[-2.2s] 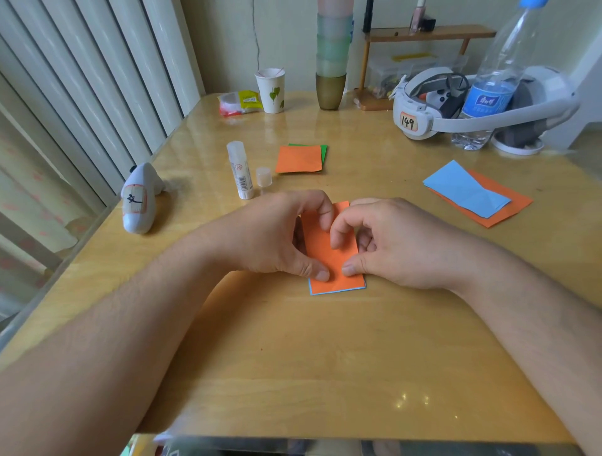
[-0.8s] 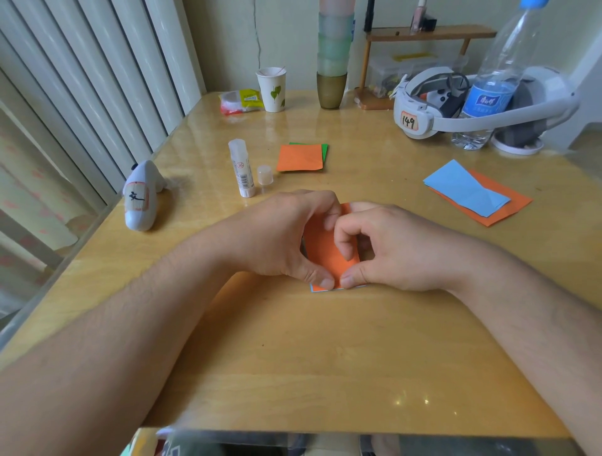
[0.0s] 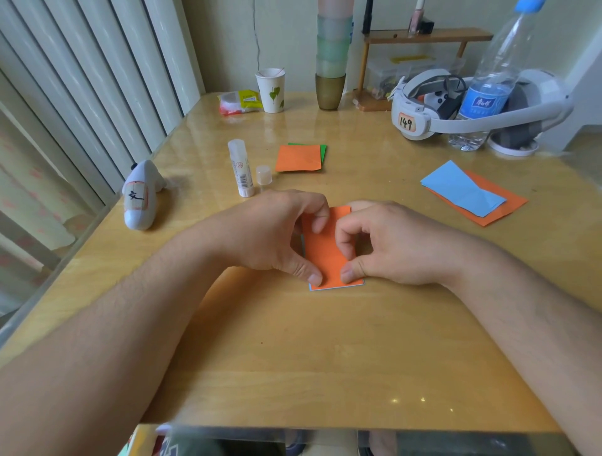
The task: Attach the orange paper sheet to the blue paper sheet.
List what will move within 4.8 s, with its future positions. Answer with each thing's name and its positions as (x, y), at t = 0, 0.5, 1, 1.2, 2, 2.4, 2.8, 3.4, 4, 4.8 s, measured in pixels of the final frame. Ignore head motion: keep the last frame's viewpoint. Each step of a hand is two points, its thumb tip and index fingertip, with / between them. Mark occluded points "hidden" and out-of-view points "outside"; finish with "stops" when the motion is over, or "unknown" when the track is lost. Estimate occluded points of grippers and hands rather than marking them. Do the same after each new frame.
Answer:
left hand: (322, 285)/(315, 231) (331, 281)/(319, 234) (332, 275)/(317, 233) (334, 274)/(316, 231) (321, 263)/(304, 227) (325, 261)/(311, 207) (320, 256)/(311, 206) (316, 254)/(306, 205) (321, 251)/(311, 205) (318, 245)/(311, 206)
right hand: (337, 279)/(351, 257) (328, 275)/(346, 255) (332, 273)/(350, 254) (333, 271)/(351, 252) (339, 262)/(354, 246) (326, 258)/(325, 210) (333, 255)/(318, 198) (334, 251)/(318, 204) (327, 250)/(315, 206) (332, 241)/(323, 205)

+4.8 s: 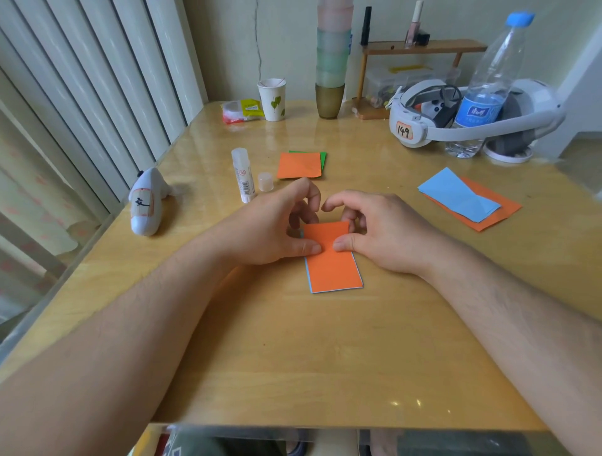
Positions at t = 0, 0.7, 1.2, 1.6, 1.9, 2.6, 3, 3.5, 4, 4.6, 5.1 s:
orange paper sheet with blue backing: (331, 256) (331, 258) (332, 259) (332, 258) (332, 258) (332, 258) (331, 259) (332, 258) (332, 259) (336, 259) (345, 267)
left hand: (318, 249)/(312, 212) (318, 245)/(311, 212) (317, 242)/(321, 224) (312, 240)/(312, 231) (314, 238)/(311, 232) (308, 233)/(302, 229) (318, 226)/(309, 222) (300, 224)/(297, 215) (313, 252)/(308, 233) (344, 299)/(347, 247) (351, 297)/(376, 263)
right hand: (332, 245)/(323, 211) (324, 243)/(330, 228) (320, 241)/(329, 233) (329, 237)/(337, 231) (324, 234)/(335, 231) (328, 229)/(338, 228) (323, 221)/(336, 220) (343, 213)/(350, 212) (341, 250)/(346, 235) (349, 217)/(357, 218) (359, 185)/(354, 203)

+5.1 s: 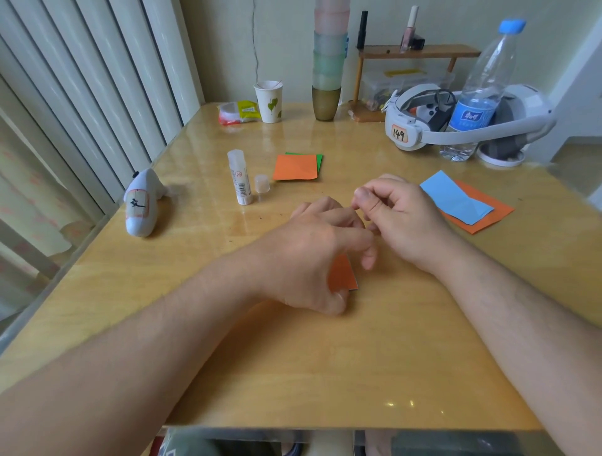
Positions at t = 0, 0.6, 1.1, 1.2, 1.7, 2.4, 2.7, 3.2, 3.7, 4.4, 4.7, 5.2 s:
orange paper sheet with blue backing: (340, 269) (341, 271) (310, 210) (307, 185) (326, 165) (305, 189) (295, 186) (305, 179) (309, 169) (298, 152) (294, 163) (295, 166)
light blue paper sheet: (456, 198) (456, 198) (456, 198) (456, 198) (456, 198) (456, 198) (456, 198) (456, 198) (456, 198) (456, 198) (456, 198) (428, 192)
left hand: (346, 298)/(370, 264) (342, 289)/(358, 289) (304, 196)/(305, 169) (301, 181)/(297, 149) (315, 198)/(315, 166) (280, 151)/(302, 172) (271, 143)/(283, 165) (290, 148)/(299, 175) (299, 160)/(304, 183) (288, 189)/(287, 160) (294, 193)/(304, 171) (320, 215)/(337, 207)
right hand: (354, 187)/(349, 205) (354, 188)/(347, 209) (363, 176)/(363, 217) (356, 167)/(344, 216) (338, 174)/(344, 172) (310, 150)/(310, 176) (297, 158)/(308, 196) (307, 162)/(327, 194) (324, 171)/(317, 185) (306, 151)/(309, 148) (309, 169)/(308, 168) (434, 176)/(431, 177)

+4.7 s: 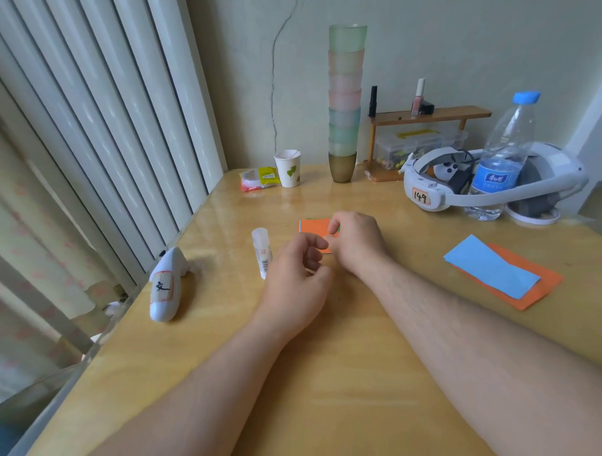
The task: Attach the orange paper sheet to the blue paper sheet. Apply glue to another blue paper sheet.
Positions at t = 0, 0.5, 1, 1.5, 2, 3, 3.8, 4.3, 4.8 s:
light blue paper sheet: hidden hidden (487, 272) (465, 277) (387, 299) (383, 310) (362, 318) (352, 348) (353, 343)
light blue paper sheet: (491, 267) (463, 261) (487, 268) (467, 273) (394, 295) (389, 308) (392, 312) (443, 333) (445, 338)
orange paper sheet: (530, 280) (530, 280) (498, 302) (473, 315) (397, 360) (435, 333) (519, 297) stops
left hand: (319, 270)/(328, 248) (348, 293)/(366, 285) (347, 295)/(365, 286) (347, 291)/(365, 285) (379, 294)/(357, 237) (361, 268)/(359, 274) (361, 281)/(354, 276) (355, 304)/(347, 301) (344, 290)/(337, 286)
right hand: (331, 236)/(331, 236) (466, 244)/(462, 244) (474, 262)/(485, 250) (455, 266)/(451, 238) (380, 274)/(381, 260) (385, 258)/(385, 267) (374, 290)/(375, 275) (410, 306)/(402, 296) (400, 285)/(400, 276)

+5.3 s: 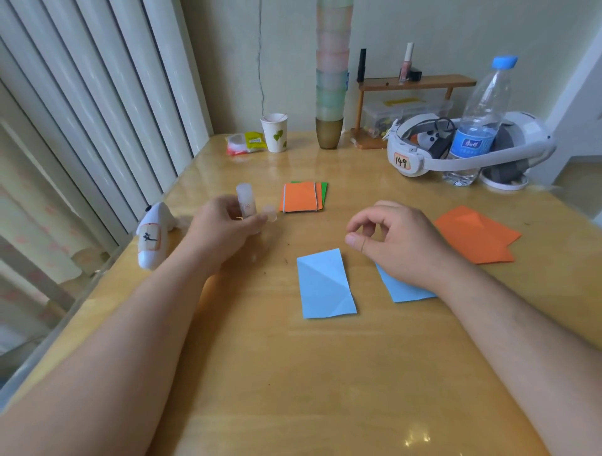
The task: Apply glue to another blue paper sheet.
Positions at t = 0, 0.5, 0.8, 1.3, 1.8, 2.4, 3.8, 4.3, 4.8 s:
white glue stick: (247, 206) (335, 224) (327, 211) (354, 195) (368, 197) (317, 229) (343, 234) (340, 219) (318, 236)
left hand: (269, 214)/(254, 211) (334, 230)/(340, 229) (326, 223)/(333, 212) (321, 238)/(317, 203) (311, 270)/(278, 258) (312, 272)/(281, 251) (312, 276)/(283, 246) stops
right hand: (348, 236)/(348, 234) (322, 277)/(335, 166) (322, 237)/(350, 160) (356, 187)/(352, 188) (358, 173)/(370, 193) (295, 217)/(321, 230) (326, 230)/(347, 236) (322, 200)/(342, 222) (299, 231)/(326, 238)

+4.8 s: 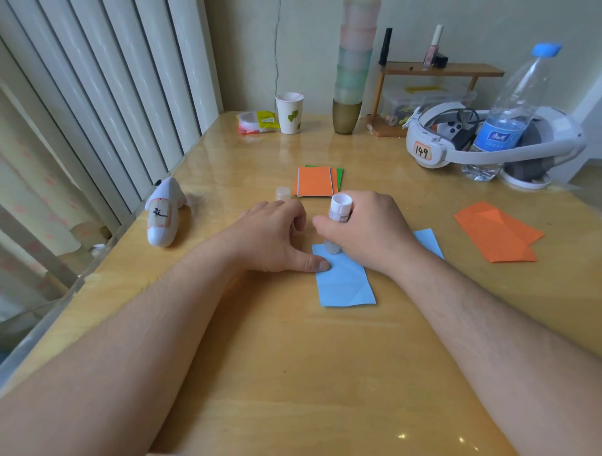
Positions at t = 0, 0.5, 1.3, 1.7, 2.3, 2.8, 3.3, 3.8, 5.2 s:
white glue stick: (338, 223) (370, 213) (351, 226) (366, 217) (327, 230) (360, 230) (343, 229) (348, 233) (361, 238)
left hand: (327, 265)/(297, 232) (328, 268)/(300, 233) (326, 273)/(302, 235) (327, 273)/(301, 234) (326, 272)/(305, 232) (326, 273)/(301, 236) (327, 275)/(304, 236) (328, 281)/(316, 239) (329, 285)/(326, 239)
right hand: (317, 216)/(345, 226) (357, 204)/(382, 215) (331, 220)/(351, 227) (350, 207)/(369, 218) (303, 223)/(326, 231) (338, 224)/(357, 230) (320, 221)/(338, 231) (325, 231)/(344, 235) (338, 240)/(352, 243)

